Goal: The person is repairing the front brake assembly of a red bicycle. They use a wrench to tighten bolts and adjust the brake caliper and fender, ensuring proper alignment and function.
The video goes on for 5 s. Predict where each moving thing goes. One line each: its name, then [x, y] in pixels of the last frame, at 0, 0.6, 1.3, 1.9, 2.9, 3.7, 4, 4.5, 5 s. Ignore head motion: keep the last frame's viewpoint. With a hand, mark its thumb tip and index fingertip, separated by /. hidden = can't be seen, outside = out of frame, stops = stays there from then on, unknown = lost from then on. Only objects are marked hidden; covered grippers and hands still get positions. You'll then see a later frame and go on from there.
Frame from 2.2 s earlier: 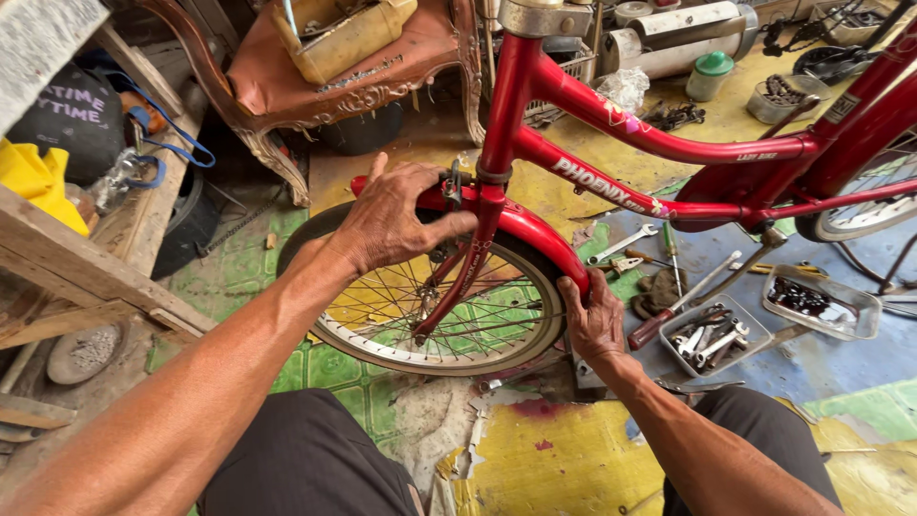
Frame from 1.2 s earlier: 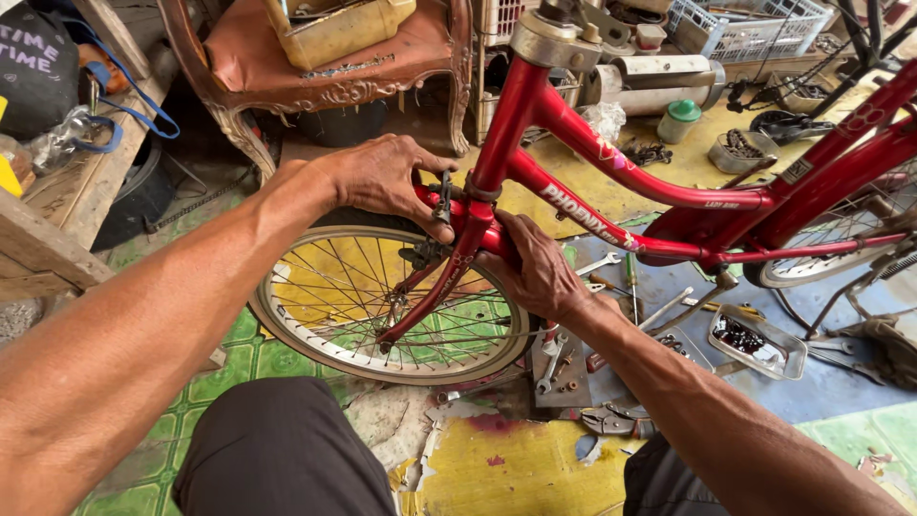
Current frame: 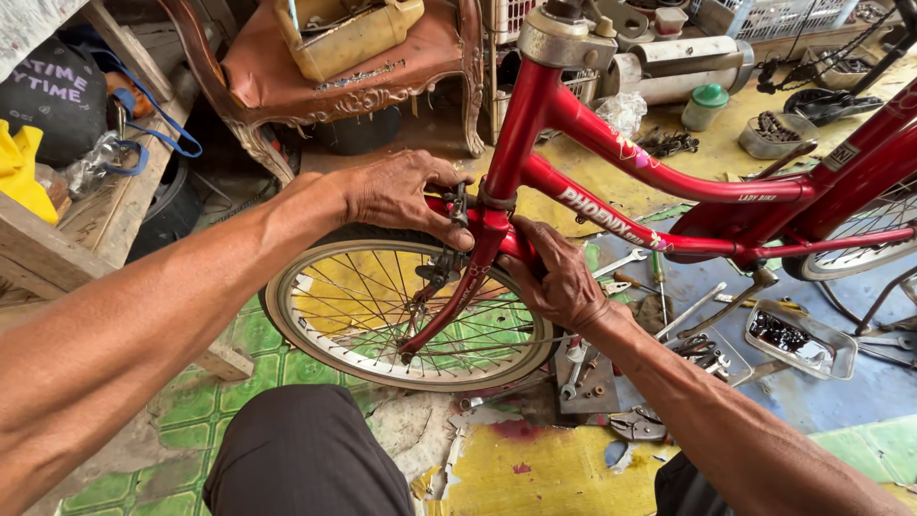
red bicycle: [605, 218] [603, 217] [603, 216] [601, 214] [566, 214] [546, 201] [539, 192] [541, 190] [559, 206]
red front fender: [513, 241] [510, 241] [512, 239] [517, 243] [484, 214] [449, 218] [448, 218] [452, 222] [437, 220]
black brake caliper: [458, 208] [456, 208] [456, 212] [459, 209] [477, 211] [483, 207] [483, 207] [485, 211] [470, 206]
left hand: [463, 251]/[475, 192] [455, 253]/[463, 210] [460, 253]/[474, 210] [462, 256]/[456, 208] [480, 242]/[458, 208] [462, 188]/[494, 188] [465, 189]/[510, 192] [474, 190]/[515, 189] [460, 175]/[474, 183]
right hand: [506, 259]/[514, 218] [505, 260]/[512, 217] [506, 264]/[511, 216] [509, 261]/[516, 218] [455, 225]/[513, 189] [472, 213]/[510, 196] [474, 212]/[507, 192] [470, 208]/[504, 196] [466, 209]/[501, 195]

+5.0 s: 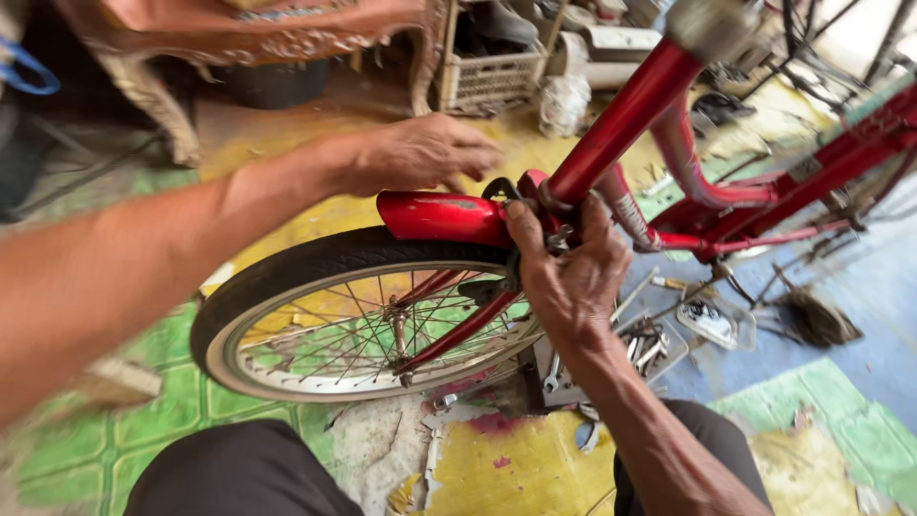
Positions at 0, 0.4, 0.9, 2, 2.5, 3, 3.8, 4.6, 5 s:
red bicycle: [630, 215] [644, 220] [652, 223] [612, 218] [592, 213] [598, 214] [588, 208] [594, 212] [575, 204]
red front fender: [473, 219] [543, 224] [562, 251] [544, 250] [532, 246] [537, 247] [523, 242] [528, 249] [512, 251]
black brake caliper: [516, 205] [508, 216] [502, 225] [498, 230] [476, 227] [497, 229] [454, 212] [466, 212] [448, 208]
left hand: [497, 166]/[489, 171] [486, 307]/[479, 191] [496, 304]/[493, 201] [496, 312]/[514, 182] [473, 307]/[485, 179] [506, 285]/[516, 208] [457, 268]/[480, 212] [470, 261]/[492, 191] [459, 262]/[465, 186]
right hand: [517, 209]/[550, 194] [509, 203]/[542, 188] [545, 282]/[573, 211] [533, 270]/[558, 234] [531, 269]/[559, 232] [526, 270]/[554, 232] [534, 272]/[561, 234] [537, 280]/[558, 241] [570, 302]/[571, 268]

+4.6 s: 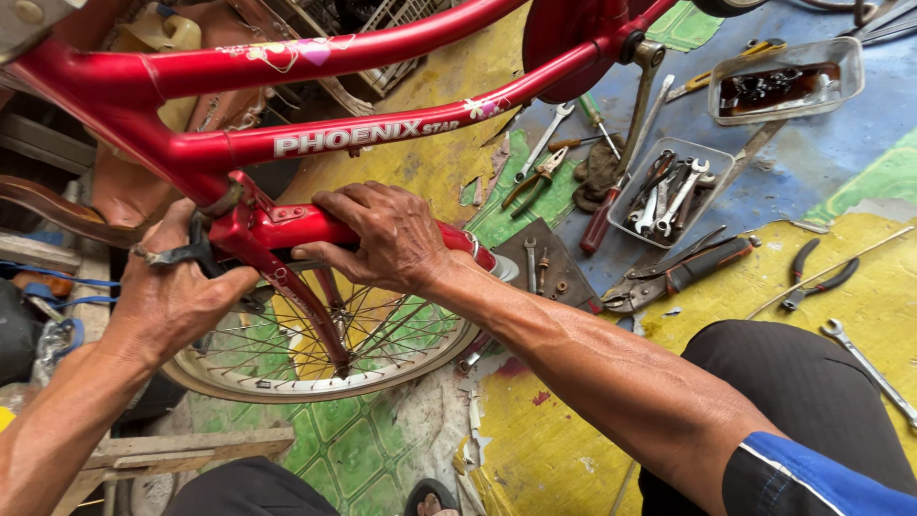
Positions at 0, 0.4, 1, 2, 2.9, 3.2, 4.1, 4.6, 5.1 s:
red bicycle: [358, 135] [362, 133] [360, 130] [364, 125] [353, 181] hidden hidden [334, 203] [307, 211]
red front fender: [301, 226] [331, 225] [326, 224] [334, 220] [309, 242] hidden hidden [300, 251] [300, 244]
small metal nut: [562, 287] [562, 287] [562, 287] [562, 287] [562, 287] [562, 287] [566, 279] [533, 239] [335, 173]
left hand: [251, 275]/[225, 205] [258, 277]/[216, 214] [265, 274]/[216, 211] [286, 260]/[291, 218] [278, 247]/[235, 233] unknown
right hand: [297, 259]/[318, 200] [415, 235]/[433, 189] [440, 257]/[459, 227] [436, 257]/[456, 226] [494, 180]/[514, 198] [529, 214]/[545, 225] [557, 269]/[556, 266] [524, 228]/[533, 235] [338, 181]/[346, 161]

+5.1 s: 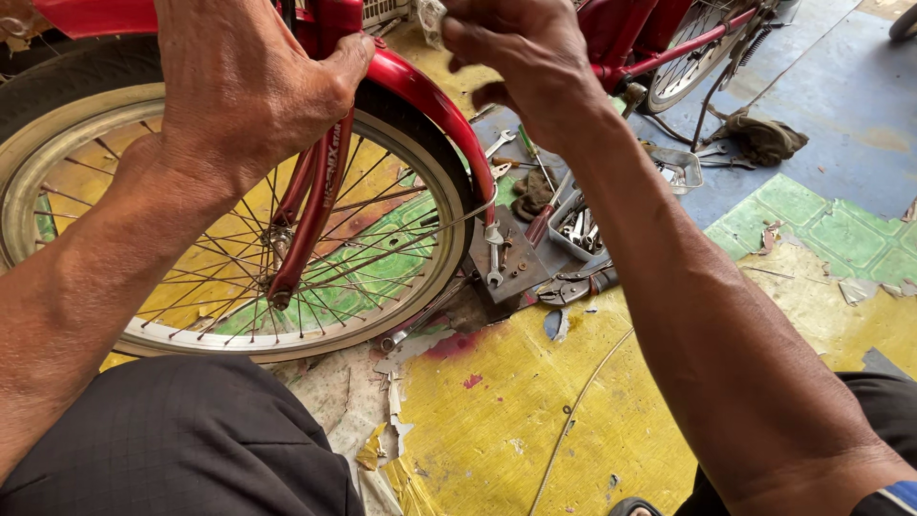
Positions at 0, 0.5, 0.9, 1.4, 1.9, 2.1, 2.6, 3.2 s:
red bicycle: [437, 36] [495, 26] [487, 22] [484, 19] [480, 15] [482, 13] [484, 15] [494, 19]
black brake caliper: hidden hidden hidden [286, 26] [280, 8] [281, 7] [273, 8] [275, 16]
left hand: [341, 54]/[309, 26] [338, 55]/[315, 24] [320, 54]/outside [302, 58]/outside [331, 81]/[317, 30] [334, 86]/[317, 36] [328, 85]/[299, 30] [324, 107]/[308, 42]
right hand: [452, 34]/[448, 27] [525, 160]/[522, 154] [516, 253]/[512, 251] [510, 259]/[507, 258] [517, 209]/[516, 211] [513, 230]/[511, 230] [508, 246]/[505, 241] [523, 263]/[519, 259]

